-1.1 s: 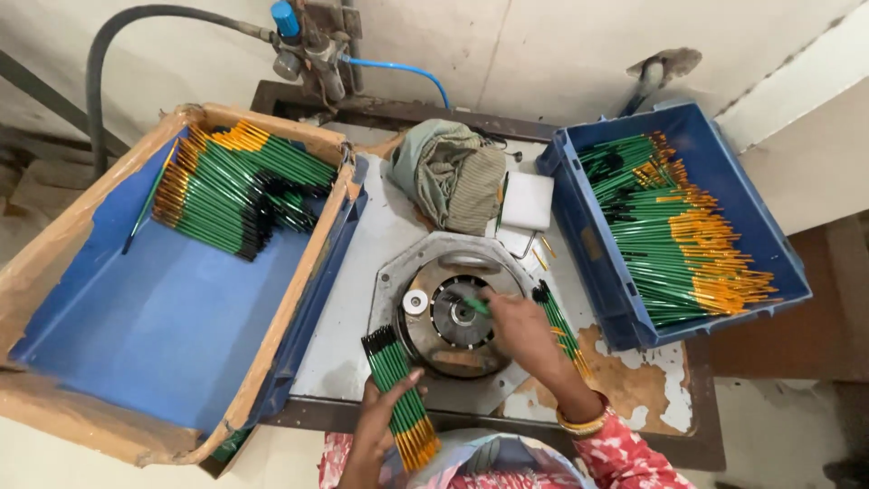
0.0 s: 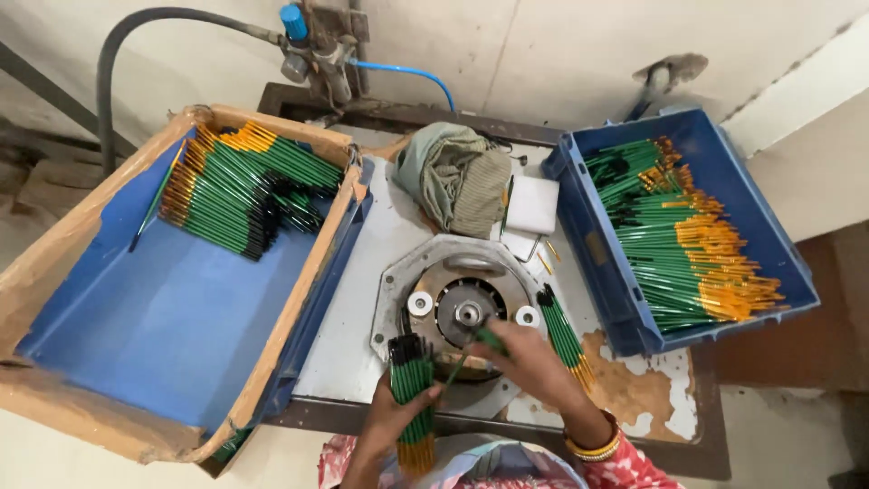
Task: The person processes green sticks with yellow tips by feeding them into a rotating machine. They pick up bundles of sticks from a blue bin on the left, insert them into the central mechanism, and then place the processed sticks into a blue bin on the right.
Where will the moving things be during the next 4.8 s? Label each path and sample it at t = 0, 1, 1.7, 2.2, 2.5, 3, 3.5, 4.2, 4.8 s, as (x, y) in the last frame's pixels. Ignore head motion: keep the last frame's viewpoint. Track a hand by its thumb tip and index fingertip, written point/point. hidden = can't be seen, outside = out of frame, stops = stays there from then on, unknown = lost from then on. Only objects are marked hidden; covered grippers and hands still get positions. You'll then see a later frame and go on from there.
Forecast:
small bunch of green sticks with yellow tips: (502, 348) (499, 326) (492, 318) (487, 317) (503, 306) (489, 321) (488, 330) (492, 320) (492, 317)
left hand: (435, 385)/(429, 370) (430, 388)/(424, 375) (417, 381)/(416, 374) (426, 386)/(423, 376) (429, 398)/(423, 383) (413, 378)/(413, 366) (419, 387)/(413, 378) (416, 381)/(412, 374) (423, 394)/(419, 384)
right hand: (477, 345)/(487, 335) (477, 316)/(478, 298) (484, 316)/(481, 296) (482, 316)/(479, 292) (473, 305)/(481, 290) (489, 317)/(480, 297) (480, 329)/(474, 311) (484, 321)/(480, 294) (485, 321)/(482, 291)

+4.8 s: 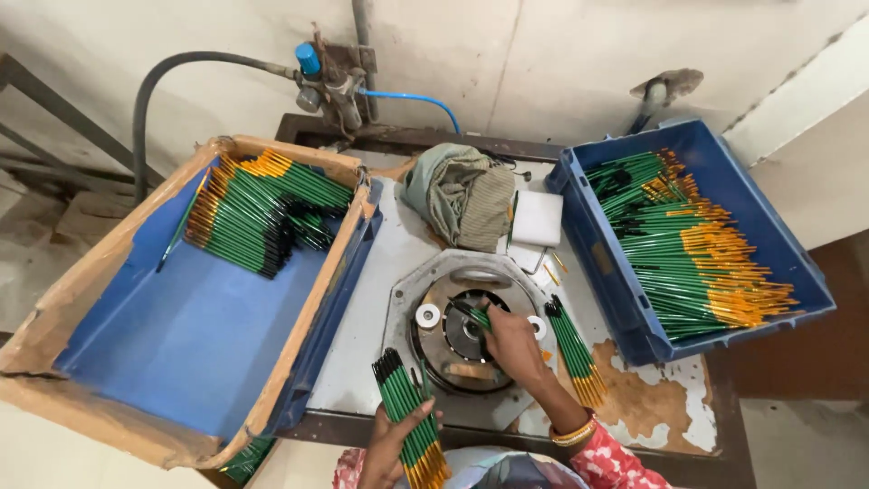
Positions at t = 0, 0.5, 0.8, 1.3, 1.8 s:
small bunch of green sticks with yellow tips: (494, 327) (478, 385) (488, 332) (491, 328) (489, 344)
left hand: (427, 405)/(423, 396) (445, 411)/(439, 392) (424, 392)/(418, 387) (427, 395)/(422, 389) (439, 403)/(434, 388)
right hand: (487, 332)/(483, 302) (456, 388)/(463, 376) (488, 334)/(479, 308) (485, 328)/(478, 306) (460, 345)/(465, 323)

